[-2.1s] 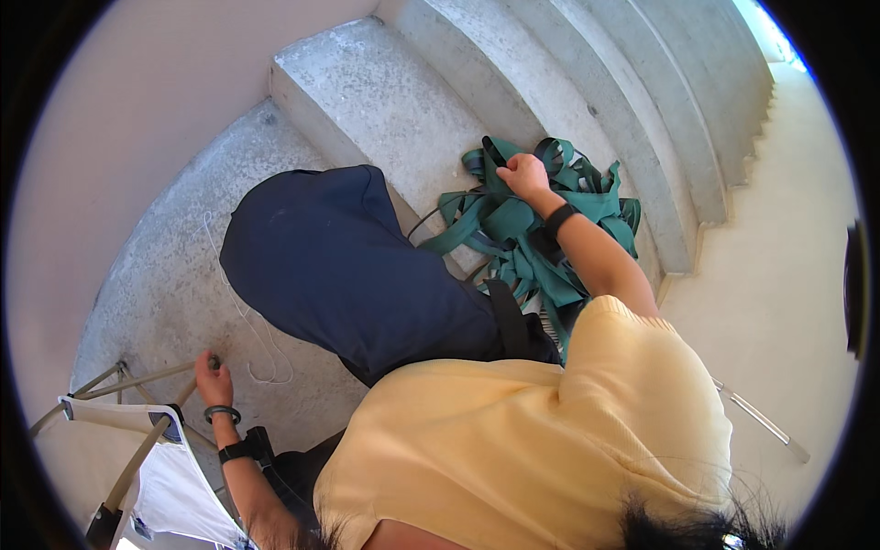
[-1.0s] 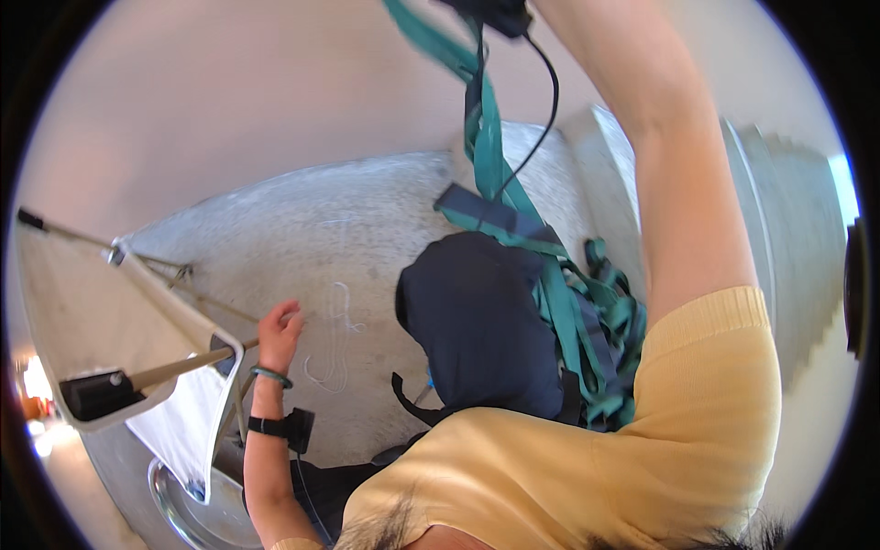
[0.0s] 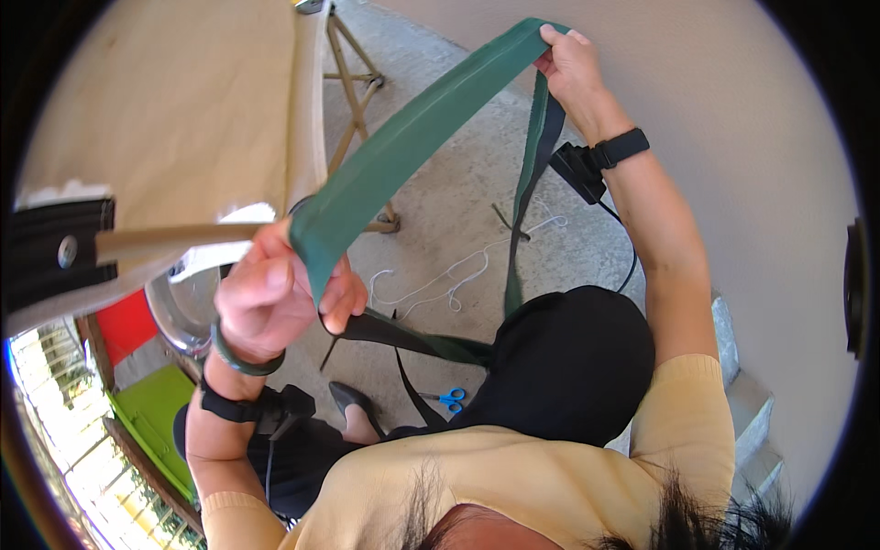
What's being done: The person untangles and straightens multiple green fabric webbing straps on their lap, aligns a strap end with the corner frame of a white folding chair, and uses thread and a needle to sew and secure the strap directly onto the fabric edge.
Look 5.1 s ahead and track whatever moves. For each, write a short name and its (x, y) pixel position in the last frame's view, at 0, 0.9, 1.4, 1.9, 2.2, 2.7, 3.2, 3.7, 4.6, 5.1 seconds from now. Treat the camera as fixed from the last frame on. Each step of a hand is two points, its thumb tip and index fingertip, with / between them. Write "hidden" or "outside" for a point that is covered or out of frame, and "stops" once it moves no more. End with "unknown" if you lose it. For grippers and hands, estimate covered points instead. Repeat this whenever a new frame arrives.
long green and black fabric strap: (419, 131) (458, 173) (267, 216) (293, 305) (408, 300) (308, 239) (356, 258) (350, 241) (270, 220) (384, 273)
left hand: (277, 273)/(334, 254) (409, 190)/(426, 213) (127, 387)/(123, 394) (191, 359)/(202, 342) (318, 311)/(322, 297) (136, 336)/(137, 320) (149, 316)/(147, 295) (291, 317)/(296, 307) (82, 318)/(78, 295) (354, 260)/(374, 250)
right hand: (543, 28)/(546, 33) (497, 143)/(468, 127) (569, 62)/(571, 62) (512, 230)/(485, 181) (397, 258)/(394, 246) (573, 164)/(574, 161) (552, 238)/(530, 196) (419, 211)/(416, 217) (569, 130)/(569, 127) (392, 284)/(382, 250)

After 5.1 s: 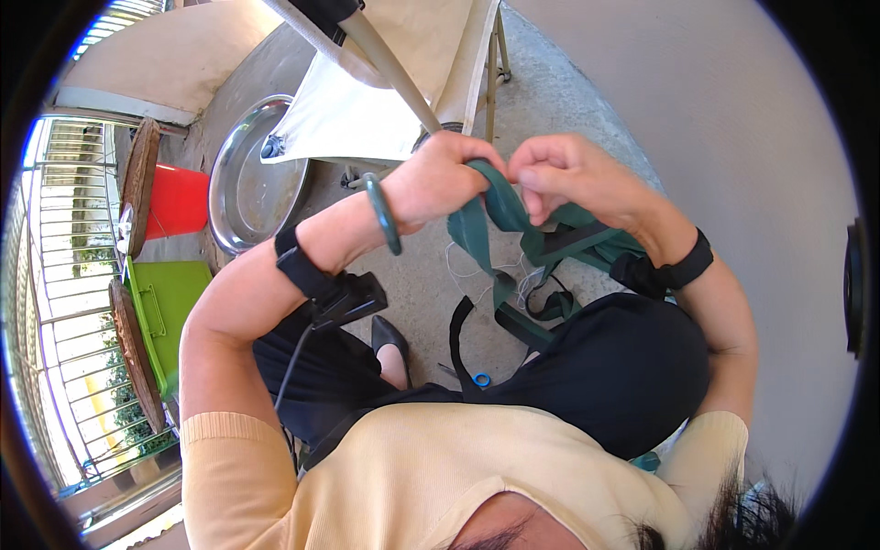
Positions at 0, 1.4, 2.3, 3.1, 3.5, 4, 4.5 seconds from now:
long green and black fabric strap: (506, 206) (355, 111) (523, 218) (349, 74) (495, 144) (467, 123) (470, 120)
left hand: (483, 187)/(503, 186) (95, 146)/(98, 127) (483, 225)/(496, 217) (129, 60)/(133, 45) (263, 183)/(265, 176) (215, 157)/(225, 151) unknown
right hand: (521, 208)/(507, 191) (528, 142)/(536, 152) (548, 230)/(534, 223) (480, 92)/(472, 92) (707, 155)/(704, 161) (692, 174)/(690, 179) (583, 155)/(579, 107)

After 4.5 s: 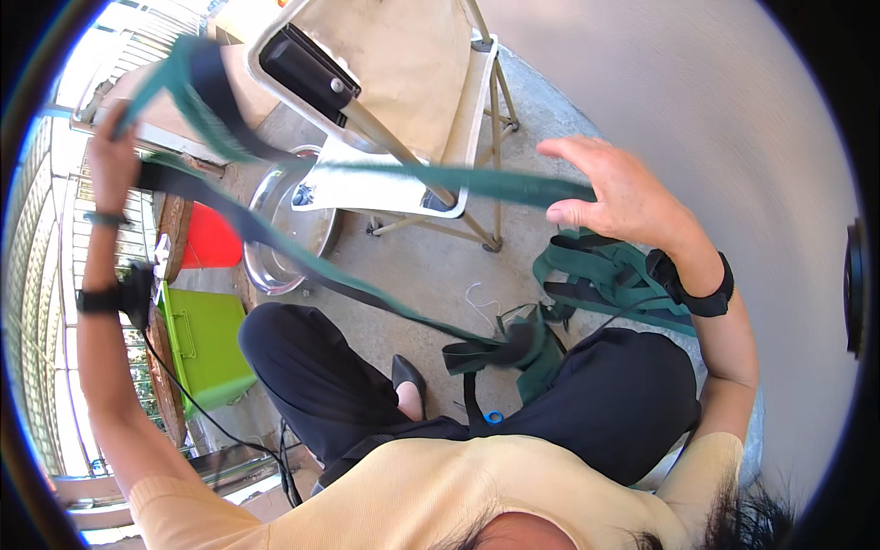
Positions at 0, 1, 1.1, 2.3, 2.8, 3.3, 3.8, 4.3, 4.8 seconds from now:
long green and black fabric strap: (454, 179) (608, 259) (585, 269) (569, 267) (566, 284) (592, 287) (536, 299) (514, 308) (530, 114)
left hand: (123, 136)/(121, 115) (395, 235)/(402, 250) (274, 182)/(293, 202) (467, 248)/(465, 249) (221, 145)/(232, 182) (119, 119)/(122, 129) (479, 211)/(469, 219) (518, 302)/(526, 271) (505, 288)/(504, 284)
right hand: (553, 200)/(550, 155) (761, 79)/(749, 75) (747, 86)/(730, 85) (753, 61)/(747, 71) (756, 102)/(738, 87) (619, 137)/(619, 115) (515, 218)/(500, 181) (504, 273)/(448, 197) unknown

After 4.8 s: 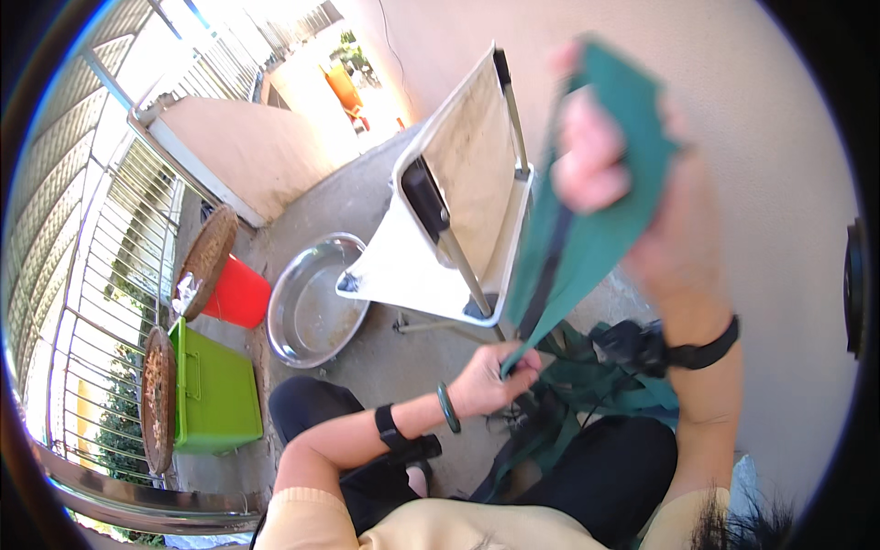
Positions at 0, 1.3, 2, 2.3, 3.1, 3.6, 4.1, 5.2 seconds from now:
long green and black fabric strap: (577, 247) (582, 368) (596, 378) (605, 371) (564, 366) (586, 339) (598, 356) (589, 387)
left hand: (533, 375)/(533, 371) (574, 366)/(574, 371) unknown
right hand: (629, 92)/(557, 65) (642, 150)/(624, 178) (682, 173)/(661, 184) unknown

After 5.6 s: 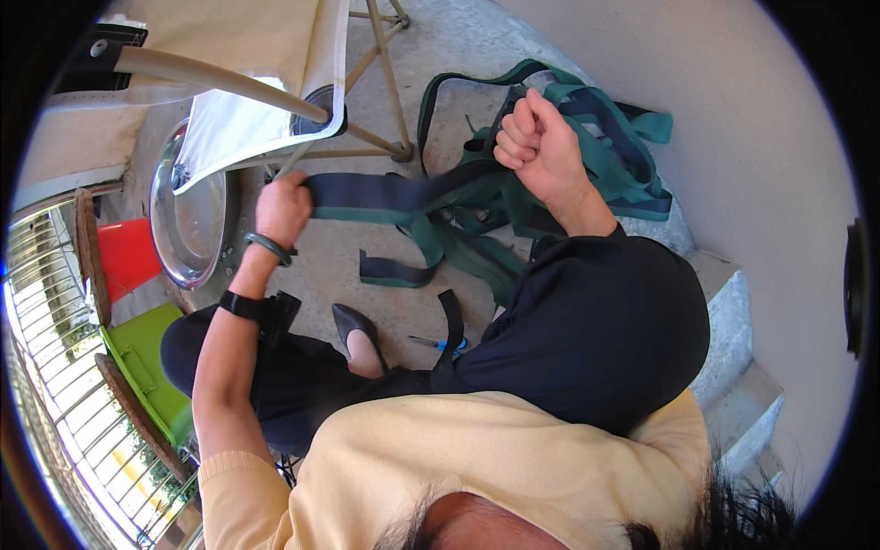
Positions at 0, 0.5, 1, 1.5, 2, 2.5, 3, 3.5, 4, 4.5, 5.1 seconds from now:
long green and black fabric strap: (502, 192) (505, 181) (480, 204) (454, 198) (455, 205) (451, 206) (483, 153) (454, 179) (464, 183) (463, 185) (478, 181)
left hand: (304, 191)/(310, 188) (250, 230)/(251, 231) (385, 211)/(405, 197) (353, 184)/(355, 196) (361, 174)/(368, 184) (366, 171)/(374, 178) (301, 149)/(302, 143) (306, 101)/(306, 92) (293, 113)/(288, 95) (295, 120)/(284, 105) (389, 185)/(368, 146)
right hand: (521, 96)/(531, 135) (567, 171)/(583, 181) (420, 223)/(397, 185) (428, 175)/(430, 173) (418, 185)/(417, 175) (421, 181)/(422, 176) (460, 71)/(458, 75) (342, 83)/(346, 79) (355, 94)/(356, 85) (363, 85)/(361, 80) (458, 131)/(448, 149)

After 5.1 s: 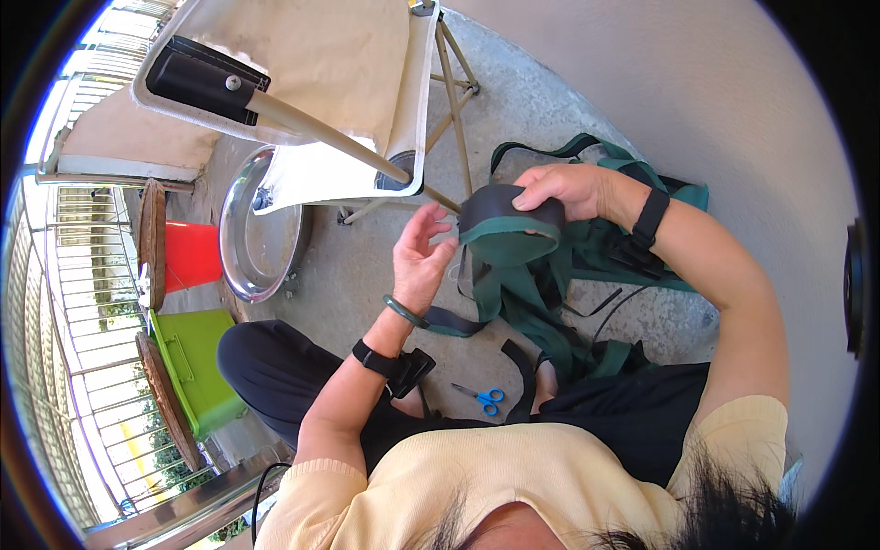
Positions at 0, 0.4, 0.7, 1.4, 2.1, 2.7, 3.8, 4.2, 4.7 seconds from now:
long green and black fabric strap: (529, 247) (517, 255) (514, 255) (513, 254) (523, 249) (532, 239) (543, 238) (540, 233) (538, 229)
left hand: (452, 243)/(438, 206) (441, 231)/(438, 207) (409, 223)/(413, 221) (378, 201)/(382, 203) (342, 172)/(358, 168) (361, 144)/(386, 137) (375, 126)/(403, 116) (399, 125)/(412, 109) (387, 117)/(410, 105)
right hand: (515, 202)/(506, 217) (482, 193)/(470, 207) (474, 205)/(459, 178) (456, 167)/(451, 165) (448, 144)/(436, 141) (426, 121)/(418, 111) (436, 135)/(450, 139) (440, 141)/(443, 149) (443, 141)/(449, 151)

